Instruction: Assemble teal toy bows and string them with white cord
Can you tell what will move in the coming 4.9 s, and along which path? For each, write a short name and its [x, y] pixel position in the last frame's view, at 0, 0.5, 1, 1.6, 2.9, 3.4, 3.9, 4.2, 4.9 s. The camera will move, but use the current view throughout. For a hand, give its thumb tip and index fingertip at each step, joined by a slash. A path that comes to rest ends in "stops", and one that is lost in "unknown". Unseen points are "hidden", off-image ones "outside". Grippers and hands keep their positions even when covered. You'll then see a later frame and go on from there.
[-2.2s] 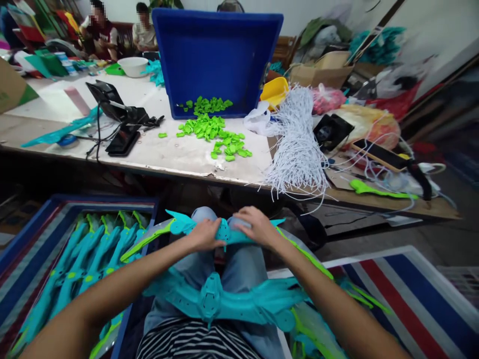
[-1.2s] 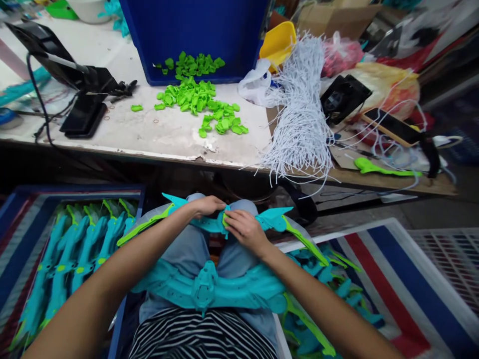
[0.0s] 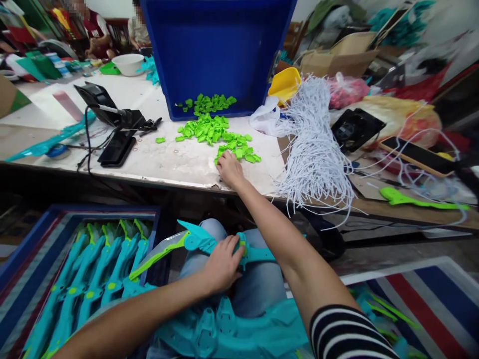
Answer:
teal toy bow with green tips: [239, 249] [244, 245] [243, 246] [249, 247] [243, 255] [243, 255] [261, 265] [253, 261] [253, 261]
small green plastic cap: [242, 243] hidden hidden hidden hidden [261, 260] [270, 267] [254, 257] [254, 257]
small green plastic cap: [218, 161] [245, 184] [247, 241] [246, 251] hidden hidden hidden hidden hidden
white cord: hidden hidden hidden hidden [336, 220] [395, 254] [419, 287] [385, 276] [360, 268]
left hand: [239, 263]/[246, 245] [243, 243]/[240, 242] [246, 236]/[238, 240] [252, 245]/[240, 243] [302, 220]/[314, 207] [388, 264]/[391, 272] [390, 304]/[385, 307] [324, 320]/[325, 322] [345, 333]/[343, 335]
right hand: [218, 164]/[216, 165] [246, 177]/[244, 177] [245, 244]/[239, 236] [241, 254]/[247, 231] [354, 227]/[342, 223] [380, 292]/[362, 287] [385, 335]/[369, 326] [383, 350]/[368, 343] [361, 335]/[349, 329]

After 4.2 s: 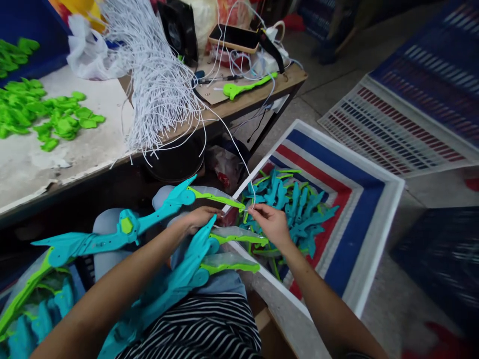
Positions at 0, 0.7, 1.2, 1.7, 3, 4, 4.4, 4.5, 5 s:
teal toy bow with green tips: [127, 229] [127, 229] [127, 229] [133, 224] [123, 217] [28, 273] [43, 271] [24, 282] outside
white cord: [241, 160] [232, 164] [228, 177] [141, 225] [46, 282] [10, 303] [41, 296] [31, 296] [30, 311]
left hand: [224, 217]/[225, 217] [240, 213]/[240, 215] [205, 213]/[201, 218] outside outside outside outside outside outside
right hand: [249, 209]/[247, 210] [242, 209]/[239, 210] [244, 208]/[248, 188] [245, 198]/[244, 185] [108, 229]/[96, 219] outside outside outside outside

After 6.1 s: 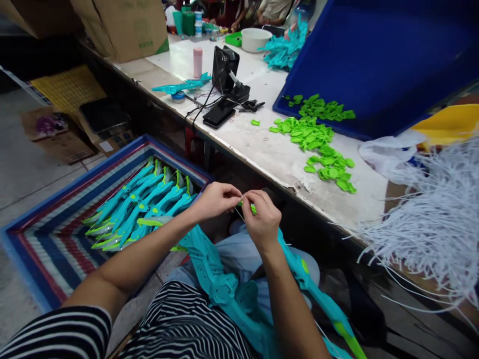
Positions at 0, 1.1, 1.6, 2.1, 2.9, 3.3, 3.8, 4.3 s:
teal toy bow with green tips: [301, 271] [259, 224] [134, 222] [196, 215] stops
teal toy bow with green tips: [222, 290] [222, 290] [222, 290] [222, 290] [270, 261] [270, 265] [270, 259] [277, 260]
small green plastic cap: hidden hidden hidden hidden hidden [359, 187] [331, 201] [283, 258]
white cord: [311, 317] [285, 208] [110, 217] hidden hidden hidden hidden hidden
left hand: [239, 200]/[243, 202] [240, 202]/[255, 193] [144, 223]/[142, 214] [153, 183]/[152, 178] [274, 260]/[283, 248] [280, 262]/[282, 252] [281, 257]/[281, 247] unknown
right hand: [245, 197]/[240, 200] [343, 248]/[333, 230] [251, 310]/[251, 289] [248, 331]/[243, 305] [264, 356]/[258, 324] [358, 190]/[356, 187] [337, 206]/[329, 201] [288, 260]/[283, 251]

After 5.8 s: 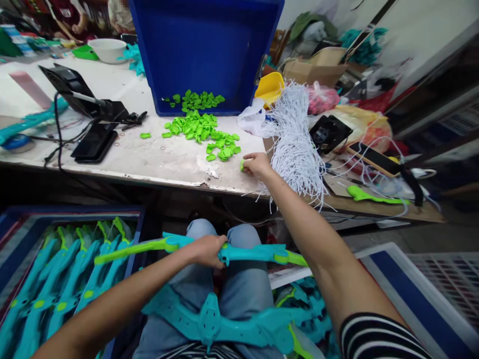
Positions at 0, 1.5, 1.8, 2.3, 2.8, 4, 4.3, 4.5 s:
teal toy bow with green tips: [225, 253] [226, 239] [230, 240] [222, 249] stops
teal toy bow with green tips: [210, 319] [210, 319] [210, 319] [212, 319] [211, 321] [226, 303] [225, 298] [230, 312]
small green plastic cap: [243, 167] [225, 247] hidden hidden hidden hidden hidden hidden
small green plastic cap: hidden hidden hidden [227, 155] [259, 225] [224, 315] hidden hidden
left hand: [222, 266]/[228, 246] [229, 241]/[224, 237] [224, 248]/[234, 236] [215, 317]/[222, 289] [200, 335]/[218, 306] [232, 310]/[224, 298] [230, 311]/[228, 296] [224, 320]/[234, 299]
right hand: [244, 164]/[242, 159] [223, 246]/[228, 225] [232, 226]/[230, 218] [229, 157]/[225, 154] [256, 229]/[254, 220] [223, 311]/[227, 281] [223, 316]/[224, 281] [232, 292]/[226, 270]

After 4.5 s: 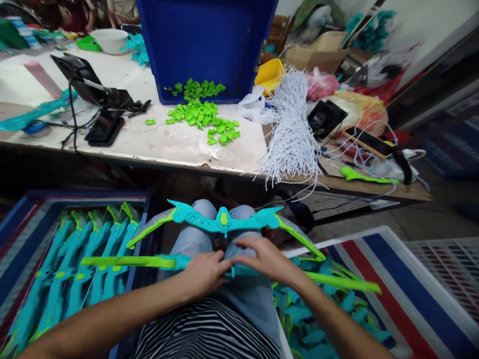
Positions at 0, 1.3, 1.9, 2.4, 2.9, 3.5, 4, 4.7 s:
teal toy bow with green tips: [231, 268] [221, 262] [219, 264] [219, 265] [217, 271] [221, 277] stops
small green plastic cap: hidden [239, 164] [218, 266] [217, 267] [215, 267] [219, 274] stops
white cord: hidden hidden hidden hidden [300, 197] [335, 230] [329, 231] [324, 228]
left hand: [225, 277]/[234, 262] [226, 253]/[226, 252] [225, 257]/[221, 258] [221, 264]/[221, 260] [223, 269]/[224, 250] [290, 254]/[290, 254] [314, 262]/[308, 263] [321, 263]/[314, 264]
right hand: [232, 252]/[226, 236] [236, 170]/[235, 168] [217, 270]/[216, 265] [222, 261]/[223, 245] [278, 199]/[277, 202] [339, 265]/[331, 270] [337, 266]/[330, 272] [323, 262]/[316, 263]

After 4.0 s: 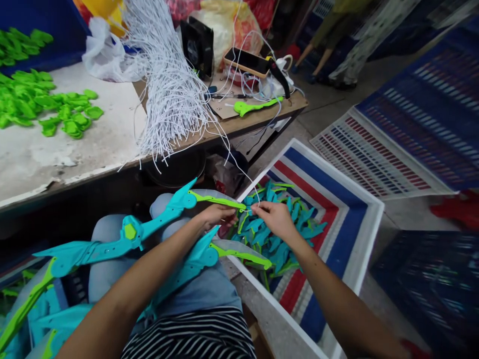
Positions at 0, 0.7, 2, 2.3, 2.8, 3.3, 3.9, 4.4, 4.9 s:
teal toy bow with green tips: [130, 235] [130, 235] [131, 232] [117, 234] stops
small green plastic cap: [130, 231] [130, 231] [131, 228] [117, 231] stops
white cord: [243, 175] [240, 173] [152, 235] [156, 237] [163, 247] stops
white cord: hidden hidden hidden hidden [234, 155] [241, 194] [232, 195] [229, 188] [229, 183]
left hand: [239, 211]/[237, 213] [245, 208]/[242, 211] outside [33, 288]/[40, 286] [124, 279]/[133, 272] [250, 274]/[254, 271] [259, 269]/[264, 272] [261, 269]/[263, 273] [265, 268]/[266, 273]
right hand: [252, 206]/[251, 213] [243, 208]/[241, 211] [232, 209]/[243, 188] [224, 187]/[226, 181] [244, 197]/[247, 198] [275, 271]/[270, 270] [271, 270]/[265, 266] [270, 271]/[263, 268] [268, 271]/[261, 268]

